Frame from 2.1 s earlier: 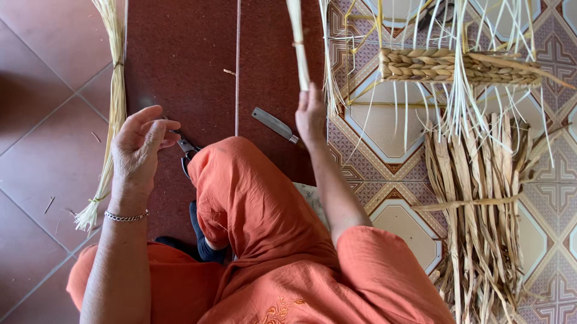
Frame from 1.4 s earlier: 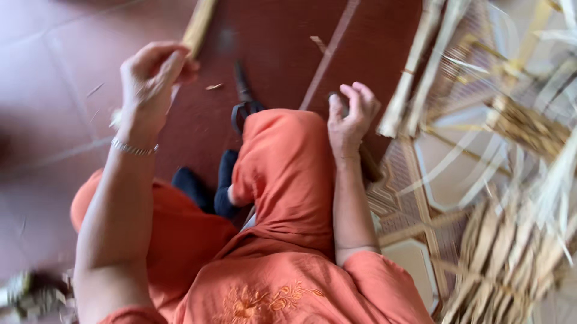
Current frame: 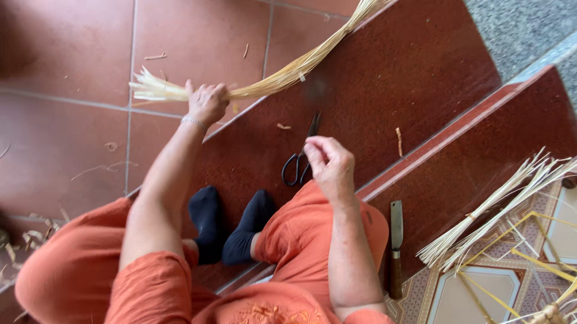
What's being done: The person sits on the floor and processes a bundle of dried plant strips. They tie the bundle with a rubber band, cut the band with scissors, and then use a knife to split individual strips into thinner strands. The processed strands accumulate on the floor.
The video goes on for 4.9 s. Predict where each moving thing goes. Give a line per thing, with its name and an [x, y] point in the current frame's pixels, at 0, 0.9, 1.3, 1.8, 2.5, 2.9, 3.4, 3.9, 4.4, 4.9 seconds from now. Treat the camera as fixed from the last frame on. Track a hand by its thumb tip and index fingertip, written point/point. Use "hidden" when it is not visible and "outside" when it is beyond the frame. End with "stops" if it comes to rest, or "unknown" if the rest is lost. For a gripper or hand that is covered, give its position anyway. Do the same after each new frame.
long bundle of pale plant strips: [293, 74] [338, 158] [349, 136] [361, 146] [371, 120] [374, 126] [377, 128] [379, 126] [298, 125] [336, 137]
yellow band: hidden [264, 240] [283, 220] [302, 235] [318, 199] [325, 210] [332, 200] [326, 213] [377, 189] hidden
left hand: [231, 98]/[229, 91] [248, 247]/[248, 241] [274, 232]/[272, 222] [287, 231]/[280, 218] [301, 214]/[300, 194] [302, 218]/[308, 200] [307, 219]/[313, 203] [309, 213]/[302, 196] [273, 197]/[275, 184] [250, 210]/[256, 198]
right hand: [307, 145]/[310, 141] [331, 172]/[327, 154] [347, 173]/[332, 165] [312, 219]/[316, 221] [339, 195]/[340, 196] [331, 201]/[334, 199] [340, 188]/[338, 189] [327, 201]/[330, 203] [375, 181]/[373, 183] [356, 158]/[333, 138]

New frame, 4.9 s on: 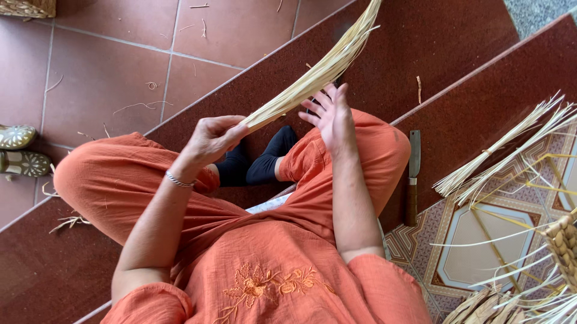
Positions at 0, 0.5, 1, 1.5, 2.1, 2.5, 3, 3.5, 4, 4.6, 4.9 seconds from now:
long bundle of pale plant strips: [325, 70] [284, 93] [283, 89] [267, 100] [275, 117] [275, 118] [274, 116] [273, 116] [262, 88] [261, 70] [258, 66]
black-handled scissors: [323, 91] [323, 91] [323, 91] [323, 91] [323, 91] [323, 91] [326, 91] [328, 91] [330, 91] [326, 87] [332, 73]
left hand: [245, 128]/[252, 123] [174, 120]/[174, 106] [299, 91]/[286, 82] [276, 108]/[272, 97] [277, 125]/[276, 114] [277, 127]/[274, 117] [276, 125]/[272, 117] [277, 124]/[271, 116] [268, 94]/[263, 85] [264, 71]/[268, 82] [263, 71]/[261, 70]
right hand: [342, 91]/[326, 84] [298, 87]/[302, 73] [234, 131]/[243, 117] [320, 79]/[324, 67] [314, 87]/[318, 89] [305, 92]/[308, 92] [307, 93]/[309, 92] [312, 93]/[311, 93] [314, 85]/[325, 78] [314, 107]/[337, 99] [327, 74]/[339, 80]

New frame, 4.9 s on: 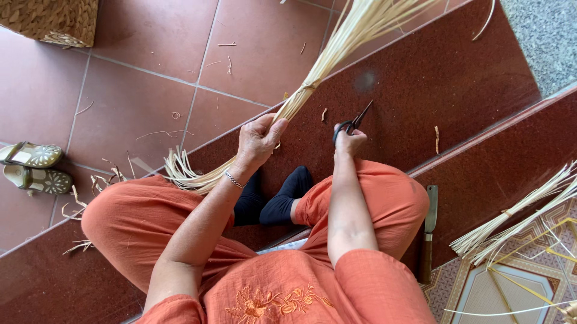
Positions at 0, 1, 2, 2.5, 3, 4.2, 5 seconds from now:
long bundle of pale plant strips: [281, 117] [298, 122] [313, 126] [320, 135] [319, 136] [320, 138] [325, 150]
black-handled scissors: [352, 126] [322, 165] [339, 158] [333, 164] [338, 170] [348, 174] [351, 163]
left hand: [286, 122]/[283, 119] [299, 130]/[296, 117] [307, 135]/[313, 137] [316, 143]/[321, 136] [313, 146]/[313, 137] [314, 147]/[320, 141] [318, 164]/[319, 152]
right hand: [344, 119]/[356, 125] [345, 172]/[306, 162] [358, 173]/[328, 151] [355, 180]/[317, 158] [366, 188]/[322, 166] [381, 195]/[333, 171] [380, 170]/[334, 162]

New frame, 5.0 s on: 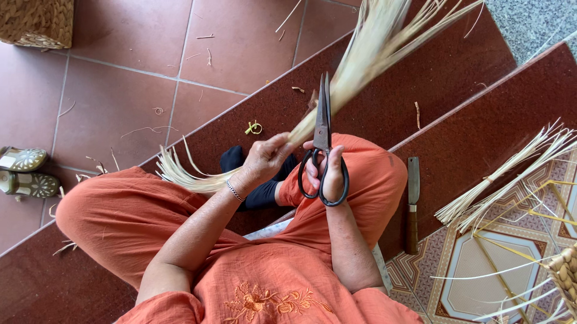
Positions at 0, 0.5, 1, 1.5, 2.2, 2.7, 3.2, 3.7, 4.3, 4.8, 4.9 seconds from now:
long bundle of pale plant strips: [298, 133] [273, 105] [255, 109] [251, 109] [213, 85] [248, 83] [280, 86] [301, 101] [295, 105] [288, 102] [285, 101]
black-handled scissors: [322, 142] [359, 109] [330, 114] [330, 108] stops
tan fiber tie: hidden [301, 77] [291, 86] [286, 84] [380, 86] [288, 128] stops
left hand: [291, 147]/[292, 136] [280, 115]/[268, 115] [259, 113]/[251, 109] [254, 113]/[247, 110] [227, 85]/[214, 95] [266, 81]/[250, 80] [295, 76]/[288, 80] [295, 56]/[308, 73] [267, 132]/[266, 137] [265, 133]/[263, 137] [263, 130]/[261, 136]
right hand: [348, 146]/[306, 144] [351, 94]/[350, 95] [317, 123]/[339, 113] [298, 90]/[303, 89] [379, 91]/[384, 96] [348, 119]/[358, 110] [312, 111]/[319, 104] [318, 87]/[299, 85] [318, 88]/[303, 81] [312, 94]/[300, 98] [305, 98]/[301, 102]

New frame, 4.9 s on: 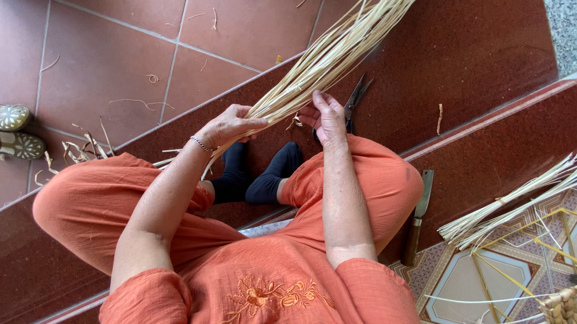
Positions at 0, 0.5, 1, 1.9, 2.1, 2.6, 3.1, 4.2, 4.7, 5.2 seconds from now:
long bundle of pale plant strips: [296, 90] [290, 89] [297, 94] [300, 107] [300, 107] [299, 104] stops
left hand: [267, 122]/[264, 127] [265, 118]/[261, 123] [270, 122]/[268, 125] [264, 110]/[264, 114] [267, 110]/[266, 113] [259, 91]/[257, 91] [270, 111]/[268, 111] stops
right hand: [318, 89]/[313, 91] [316, 94]/[319, 91] [332, 87]/[315, 87] [299, 98]/[299, 89] [298, 97]/[300, 89] [297, 95]/[298, 87] [294, 95]/[295, 86] [290, 99]/[294, 85] [291, 101]/[295, 83] [290, 102]/[297, 89]

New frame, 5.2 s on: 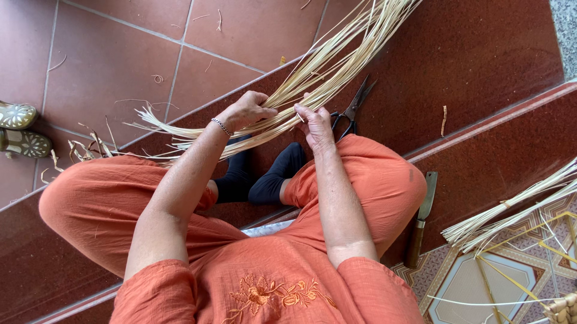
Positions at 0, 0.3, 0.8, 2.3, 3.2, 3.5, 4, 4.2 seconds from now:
long bundle of pale plant strips: [302, 103] [302, 103] [300, 101] [309, 89] [288, 52] [285, 46] [302, 77] [315, 83]
left hand: [278, 113]/[275, 113] [275, 106]/[273, 106] [274, 99]/[269, 96] [288, 115]/[290, 105] [271, 48]/[256, 50] [265, 49]/[255, 60] [297, 98]/[296, 81] [296, 104]/[289, 98]
right hand: [296, 102]/[303, 89] [299, 103]/[303, 88] [297, 104]/[300, 94] [329, 82]/[306, 79] [349, 83]/[364, 72] [342, 74]/[332, 70] [323, 73]/[328, 71] [325, 74]/[324, 65]

